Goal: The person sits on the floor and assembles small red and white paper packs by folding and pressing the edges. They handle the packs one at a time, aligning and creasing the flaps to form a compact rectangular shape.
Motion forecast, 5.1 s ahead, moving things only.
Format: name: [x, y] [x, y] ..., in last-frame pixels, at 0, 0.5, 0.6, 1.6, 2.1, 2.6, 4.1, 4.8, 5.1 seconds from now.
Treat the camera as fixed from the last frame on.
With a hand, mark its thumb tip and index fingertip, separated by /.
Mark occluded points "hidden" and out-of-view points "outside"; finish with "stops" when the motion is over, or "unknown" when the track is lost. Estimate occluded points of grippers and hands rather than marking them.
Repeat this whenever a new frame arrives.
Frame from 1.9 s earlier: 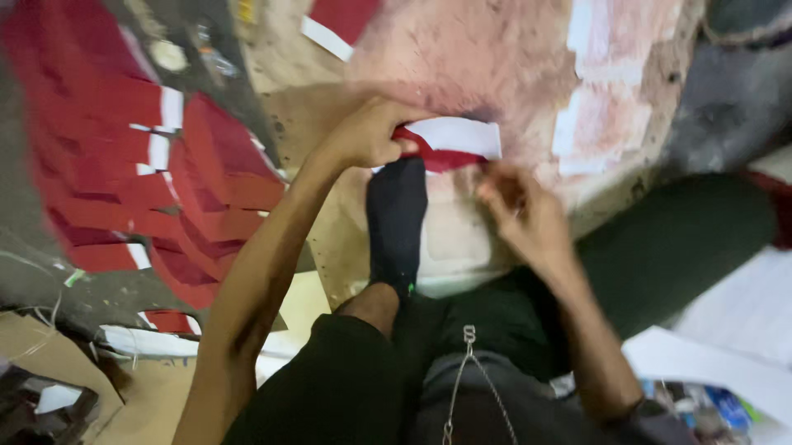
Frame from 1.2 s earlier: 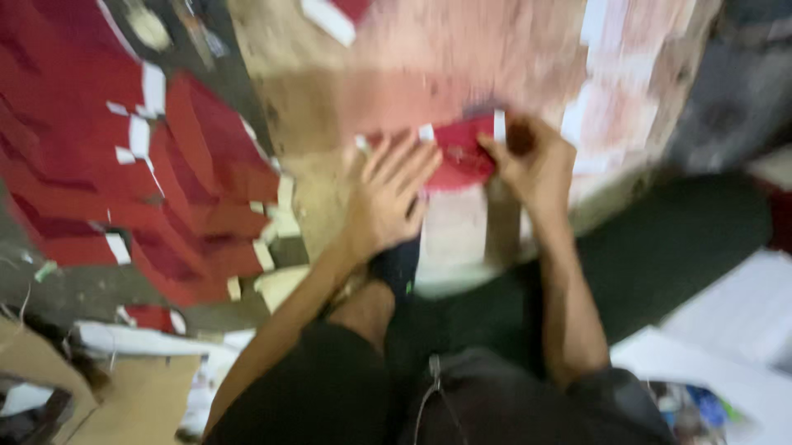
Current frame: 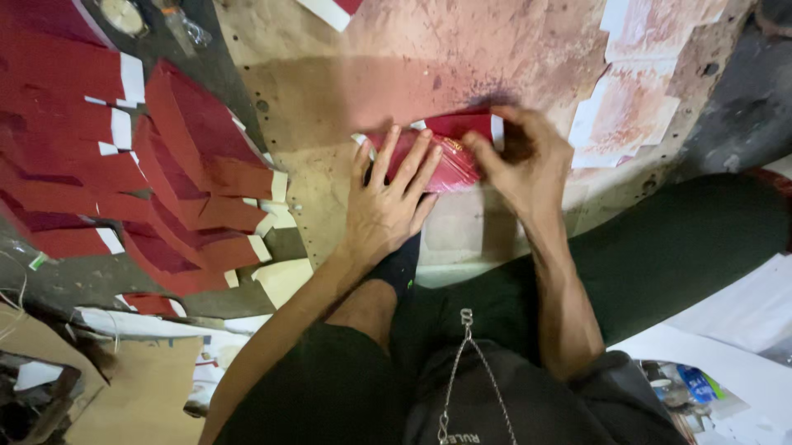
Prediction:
right hand: [475, 137]/[492, 116] [480, 136]/[493, 121] [475, 136]/[490, 116] [467, 136]/[486, 121] [468, 141]/[484, 122] [473, 133]/[488, 120] [464, 133]/[481, 112] [463, 126]/[476, 112] [461, 123]/[470, 106]

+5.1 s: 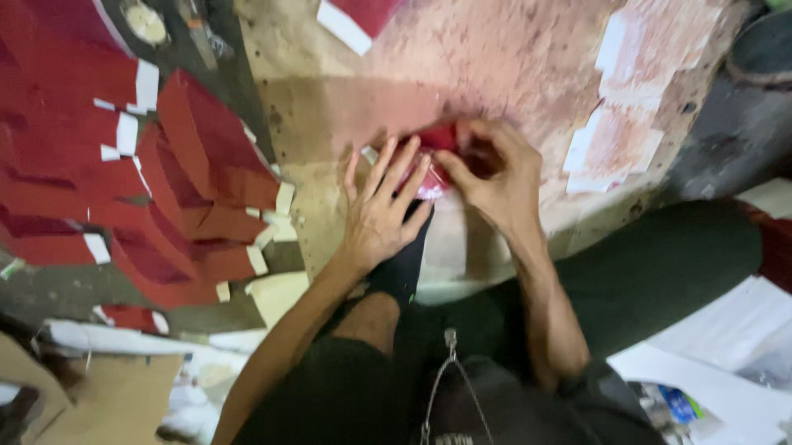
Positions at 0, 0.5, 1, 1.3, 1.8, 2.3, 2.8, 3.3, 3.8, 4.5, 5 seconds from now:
stack of red and white paper pack blanks: [431, 156] [427, 141] [430, 143] [431, 154] [422, 146] [425, 136] [420, 141] [417, 131] [417, 145] [417, 150] [415, 140]
left hand: [428, 196]/[425, 153] [431, 195]/[426, 150] [424, 198]/[419, 155] [424, 191]/[415, 143] [422, 185]/[412, 138] [427, 189]/[414, 146] [421, 195]/[411, 153] [419, 182]/[408, 141] [418, 188]/[404, 147] [418, 185]/[401, 144] [415, 174]/[396, 130]
right hand: [460, 139]/[469, 123] [448, 149]/[465, 124] [451, 146]/[465, 128] [454, 136]/[463, 119] [448, 126]/[459, 108] [437, 139]/[455, 118] [436, 153]/[451, 127] [437, 136]/[449, 114] [432, 132]/[444, 110] [440, 134]/[447, 116] [429, 131]/[442, 107]

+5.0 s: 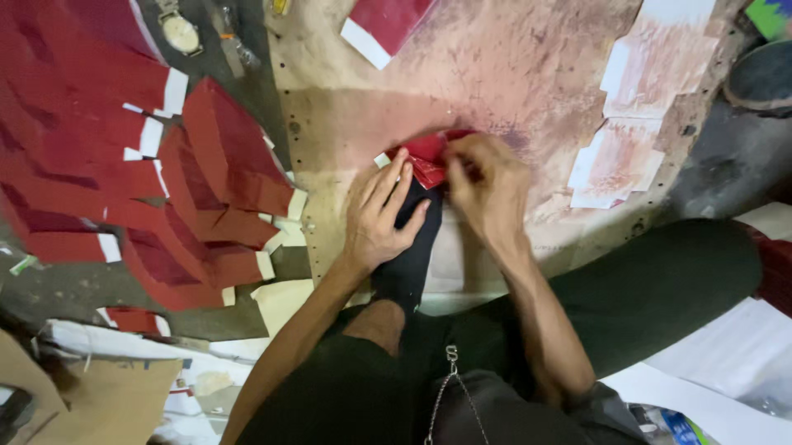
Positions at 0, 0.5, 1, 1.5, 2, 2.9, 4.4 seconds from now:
stack of red and white paper pack blanks: [426, 156] [423, 159] [464, 171] [479, 172] [506, 155] stops
stack of red and white paper pack blanks: [387, 23] [387, 23] [387, 23] [410, 5] [428, 86] [450, 184] [446, 191]
left hand: [425, 187]/[409, 146] [415, 190]/[396, 157] [453, 223]/[465, 163] [411, 58]/[397, 3] unknown
right hand: [441, 147]/[453, 126] [439, 155]/[453, 133] [474, 173]/[488, 151] [512, 170]/[538, 147] [504, 158]/[521, 135] [450, 195]/[467, 201] [482, 168]/[493, 158]

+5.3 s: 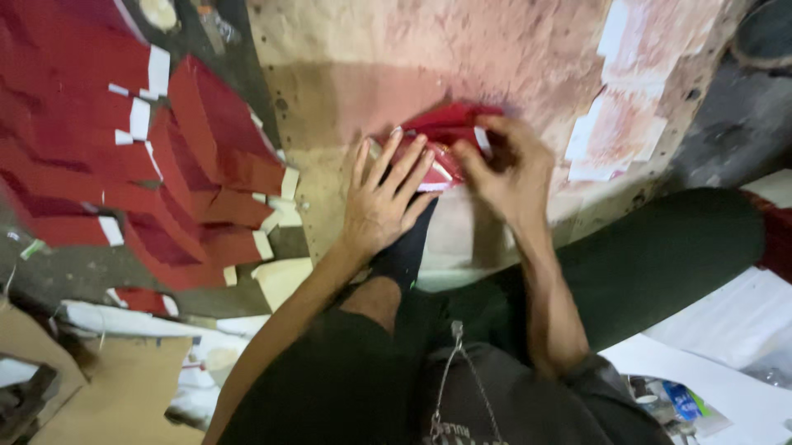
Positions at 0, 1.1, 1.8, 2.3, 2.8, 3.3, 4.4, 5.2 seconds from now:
stack of red and white paper pack blanks: [436, 156] [442, 144] [462, 151] [469, 108] [456, 133] [446, 140] [427, 146] [431, 168]
left hand: [434, 201]/[429, 158] [438, 196]/[435, 154] [459, 194]/[454, 144] [449, 167]/[449, 112] [446, 183]/[445, 134] [438, 193]/[435, 145] [431, 195]/[423, 150] [426, 200]/[421, 157]
right hand: [466, 151]/[483, 132] [466, 148]/[489, 124] [490, 137]/[508, 119] [501, 108]/[524, 91] [480, 128]/[502, 110] [474, 141]/[493, 121] [449, 156]/[469, 131] [447, 167]/[465, 149]

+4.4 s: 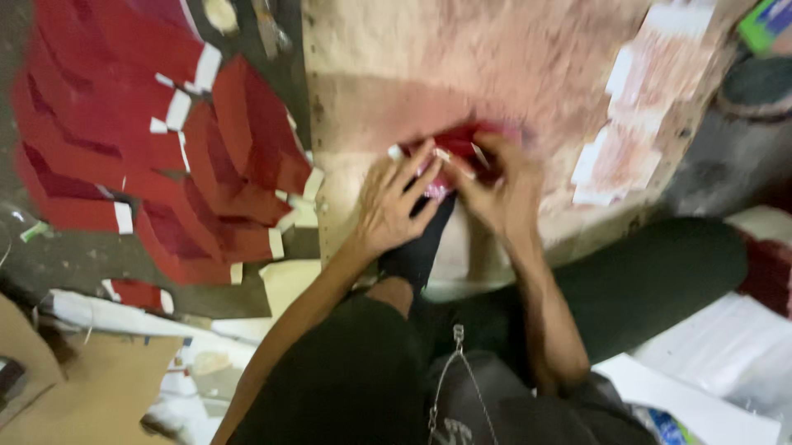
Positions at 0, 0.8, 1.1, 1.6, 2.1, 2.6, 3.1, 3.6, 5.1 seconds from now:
stack of red and white paper pack blanks: [441, 163] [443, 183] [437, 172] [439, 188] [437, 176] [435, 170] [435, 179] [435, 180] [427, 181]
left hand: [439, 209]/[437, 166] [433, 214]/[434, 173] [433, 211]/[434, 170] [431, 215]/[428, 172] [431, 213]/[425, 172] [429, 214]/[423, 172] [430, 218]/[421, 177] [428, 211]/[418, 171] [426, 211]/[412, 172]
right hand: [461, 174]/[481, 153] [458, 183]/[477, 168] [456, 180]/[467, 172] [464, 172]/[475, 158] [455, 177]/[468, 158] [453, 178]/[469, 158] [452, 178]/[464, 160] [453, 169]/[462, 155] [444, 173]/[453, 154]

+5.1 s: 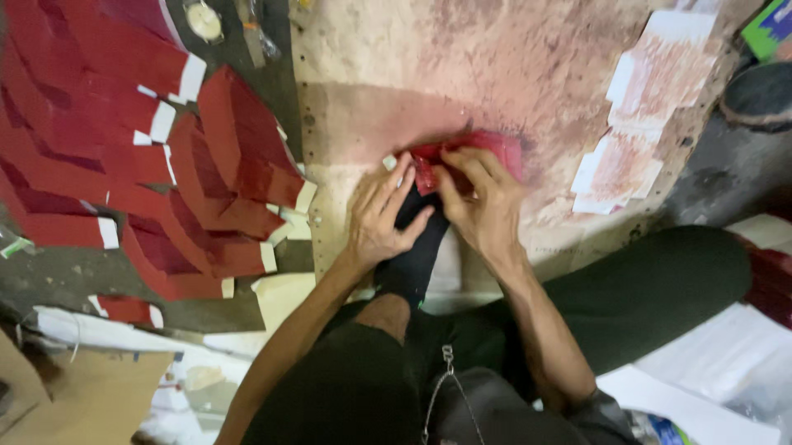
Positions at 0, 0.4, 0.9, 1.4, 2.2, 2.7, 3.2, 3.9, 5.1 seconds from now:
stack of red and white paper pack blanks: [490, 148] [490, 148] [490, 148] [495, 170] [493, 198] [502, 184] [554, 160] [517, 177] [511, 149]
stack of red and white paper pack blanks: [426, 171] [425, 165] [429, 164] [470, 153] [451, 176] [463, 168] [485, 141] [453, 165] [476, 138]
left hand: [427, 201]/[410, 161] [425, 204]/[408, 164] [434, 185]/[433, 141] [456, 224]/[455, 165] [458, 188]/[462, 176] [458, 206]/[466, 182] [451, 190]/[476, 125] [444, 156]/[452, 140] [472, 148]/[458, 115]
right hand: [444, 162]/[453, 141] [442, 160]/[451, 145] [446, 178]/[450, 150] [498, 164]/[522, 149] [490, 176]/[490, 152] [522, 173]/[522, 148] [434, 205]/[488, 136] [453, 196]/[486, 136] [578, 84]/[527, 94]

